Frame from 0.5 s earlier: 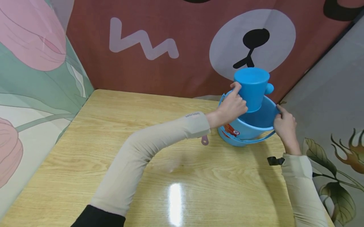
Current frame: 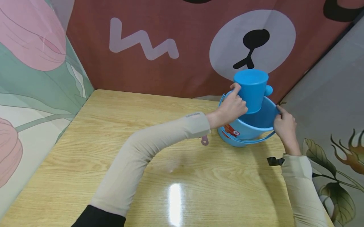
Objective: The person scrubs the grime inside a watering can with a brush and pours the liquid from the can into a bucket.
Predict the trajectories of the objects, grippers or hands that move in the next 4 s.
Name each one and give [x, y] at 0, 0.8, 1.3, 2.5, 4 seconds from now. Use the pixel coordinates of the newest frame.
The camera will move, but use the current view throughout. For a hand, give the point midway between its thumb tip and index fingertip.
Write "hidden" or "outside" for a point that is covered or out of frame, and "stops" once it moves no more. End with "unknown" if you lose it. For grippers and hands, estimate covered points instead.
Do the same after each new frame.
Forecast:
blue plastic watering can: [251, 90] [243, 89] [233, 89] [220, 92] [175, 96]
left hand: [238, 105] [238, 110] [234, 110] [220, 105] [172, 106]

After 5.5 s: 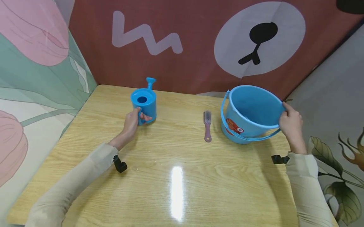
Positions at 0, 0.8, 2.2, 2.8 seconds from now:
blue plastic watering can: [144, 105] [141, 109] stops
left hand: [142, 112] [139, 115] [136, 117] [136, 117]

